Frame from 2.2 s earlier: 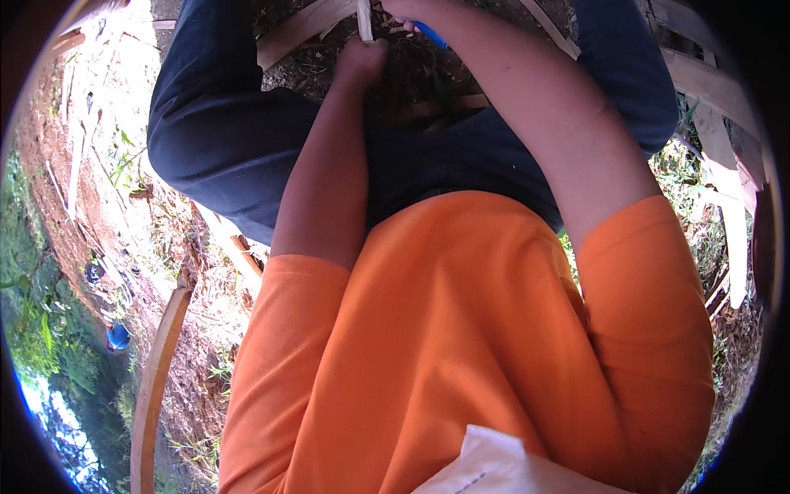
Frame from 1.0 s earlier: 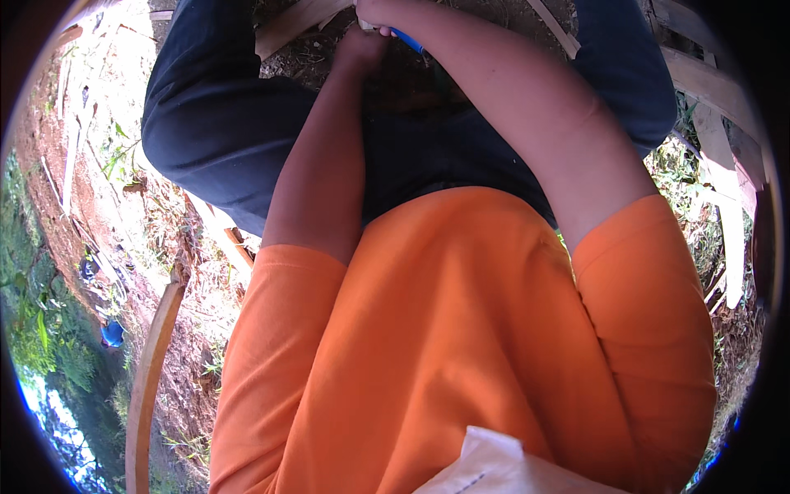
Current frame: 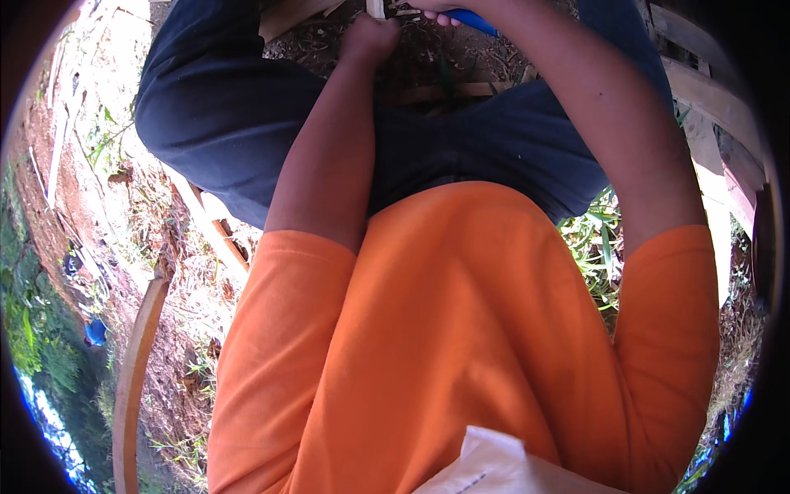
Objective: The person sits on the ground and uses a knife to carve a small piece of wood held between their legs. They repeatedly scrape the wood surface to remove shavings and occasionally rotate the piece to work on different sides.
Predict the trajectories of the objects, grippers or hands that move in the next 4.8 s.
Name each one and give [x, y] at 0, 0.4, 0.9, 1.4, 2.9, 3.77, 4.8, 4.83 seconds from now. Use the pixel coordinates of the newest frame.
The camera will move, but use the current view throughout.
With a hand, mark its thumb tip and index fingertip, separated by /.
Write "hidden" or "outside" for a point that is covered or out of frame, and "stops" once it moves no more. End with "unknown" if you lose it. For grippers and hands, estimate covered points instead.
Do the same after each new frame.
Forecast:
blue-handled carving knife: [459, 16] [451, 10] [437, 42] [464, 20] [436, 50] [455, 27] [455, 34] [455, 36]
right hand: outside/[401, 5] outside/[406, 9] outside outside outside outside/[398, 4] stops

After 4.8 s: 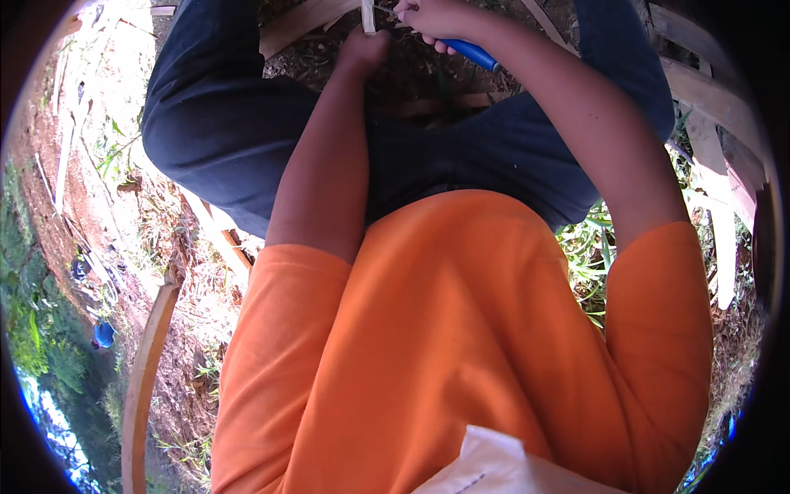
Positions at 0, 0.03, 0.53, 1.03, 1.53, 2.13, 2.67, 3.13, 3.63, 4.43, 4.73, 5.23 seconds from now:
small pale carved wood piece: [368, 19] [368, 18] [365, 14] [365, 8] [367, 14] [366, 15] [362, 16] [362, 20] [367, 20] [355, 7] [368, 8] [367, 12]
blue-handled carving knife: [452, 44] [451, 46] [438, 29] [380, 3] [451, 52] [438, 31] [415, 25] [443, 39] [447, 56] [421, 36] [426, 21] [436, 25]
right hand: [399, 6]/[396, 14] [402, 10]/[397, 17] [399, 8]/[399, 21] [381, 14]/[380, 12] [398, 9]/[395, 19] [395, 13]/[398, 22] outside/[378, 8] [393, 11]/[388, 18] [389, 4]/[390, 10] [382, 16]/[392, 30] [375, 16]/[386, 23] outside

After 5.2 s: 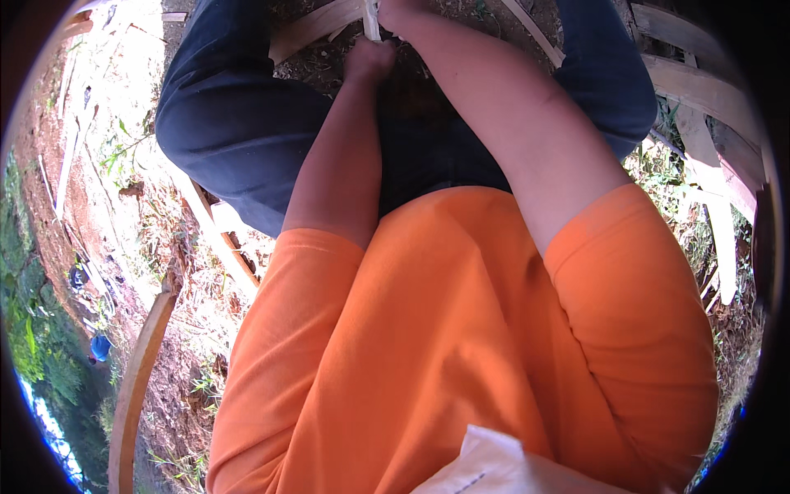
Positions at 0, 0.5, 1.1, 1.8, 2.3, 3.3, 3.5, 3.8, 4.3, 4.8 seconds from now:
small pale carved wood piece: [372, 23] [369, 27] [364, 31] [373, 29] [371, 31] outside outside [420, 3] [361, 17] [369, 25]
blue-handled carving knife: [435, 35] [446, 38] [445, 40] [444, 42] [461, 46] [499, 59] [496, 53] [491, 55] [460, 67] [441, 63]
left hand: [393, 39]/[377, 41] [386, 42]/[373, 47] [388, 37]/[373, 46] [391, 42]/[376, 43] [396, 42]/[377, 44] [412, 22]/outside [415, 32]/[464, 5] [428, 39]/[467, 11] [367, 38]/[350, 33] [375, 52]/[354, 46]
right hand: outside/[400, 3] [398, 19]/[396, 26] [375, 7]/[379, 13] [399, 22]/[400, 32] [379, 9]/[387, 12] [499, 14]/[474, 16] [503, 6]/[468, 9] [496, 6]/[464, 18] [453, 27]/[439, 27] [411, 35]/[398, 28]

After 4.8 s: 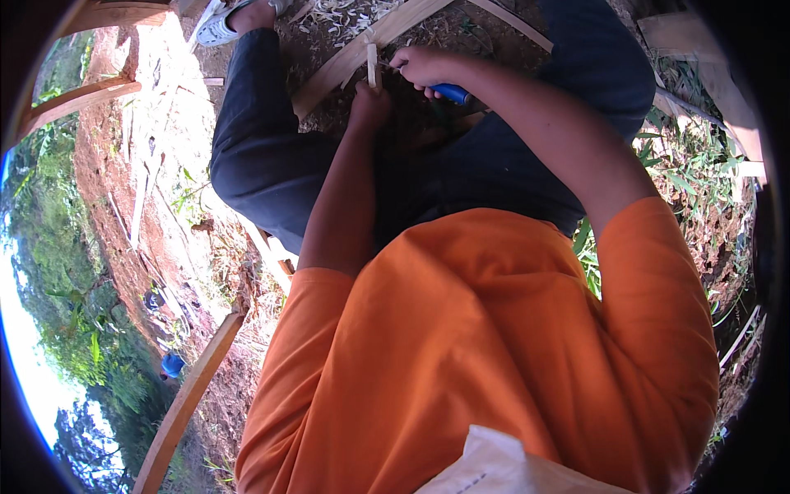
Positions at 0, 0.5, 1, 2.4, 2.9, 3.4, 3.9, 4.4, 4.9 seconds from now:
blue-handled carving knife: [439, 88] [431, 88] [435, 101] [444, 97] [451, 109] [432, 83] [425, 79] [427, 111] [440, 94]
left hand: [385, 91]/[367, 89] [388, 92]/[370, 90] [391, 92]/[373, 90] [392, 91]/[376, 90] [370, 80]/[379, 84] [383, 89]/[367, 87] stops
right hand: [402, 69]/[393, 65] [391, 71]/[388, 68] [390, 72]/[389, 67] [405, 63]/[404, 59] [417, 86]/[417, 82] [391, 67]/[390, 61] [390, 71]/[390, 79] [370, 69]/[380, 65] [396, 68]/[393, 68]

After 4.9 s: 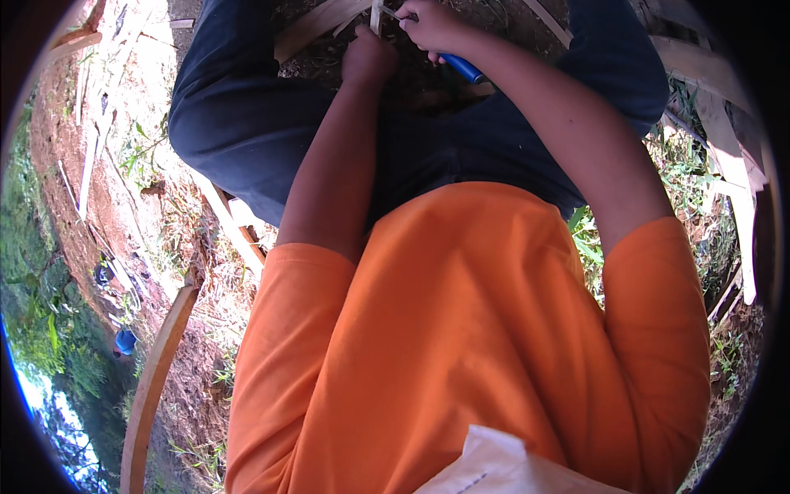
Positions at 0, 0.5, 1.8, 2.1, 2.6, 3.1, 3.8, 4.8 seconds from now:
blue-handled carving knife: [447, 57] [421, 68] [439, 29] [445, 54] [441, 31] [426, 30] [443, 46] [460, 41]
right hand: [404, 20]/[399, 21] [375, 5]/[378, 6] outside [396, 19]/[394, 22] [400, 16]/[399, 23] outside [400, 11]/[394, 13] [417, 9]/[412, 12]

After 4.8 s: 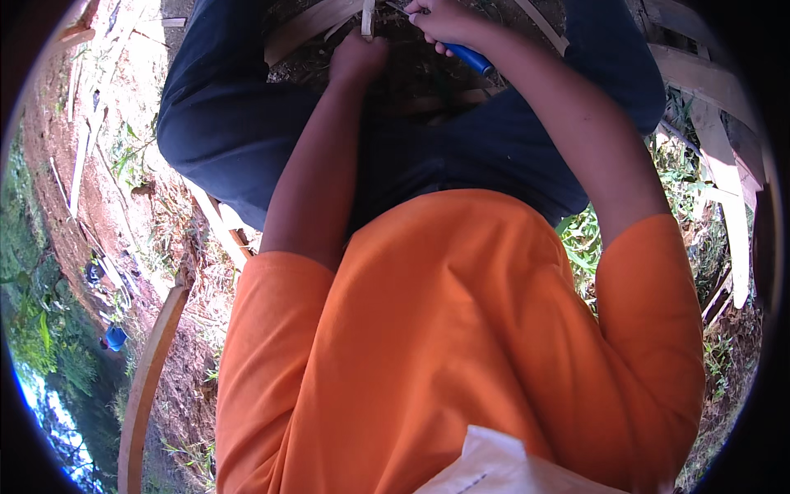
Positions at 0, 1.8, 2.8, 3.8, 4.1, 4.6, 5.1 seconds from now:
small pale carved wood piece: [368, 19] [369, 25] outside hidden hidden outside [336, 3]
blue-handled carving knife: [453, 47] [409, 41] [481, 57] [462, 68] [454, 60] [555, 25] outside
left hand: [380, 40]/[364, 38] [387, 40]/[370, 38] [400, 20]/outside unknown
right hand: [411, 14]/[406, 16] [384, 11]/[387, 20] [466, 26]/[455, 34] [445, 57]/[438, 49] [456, 69]/[447, 40] [581, 25]/[572, 17] outside

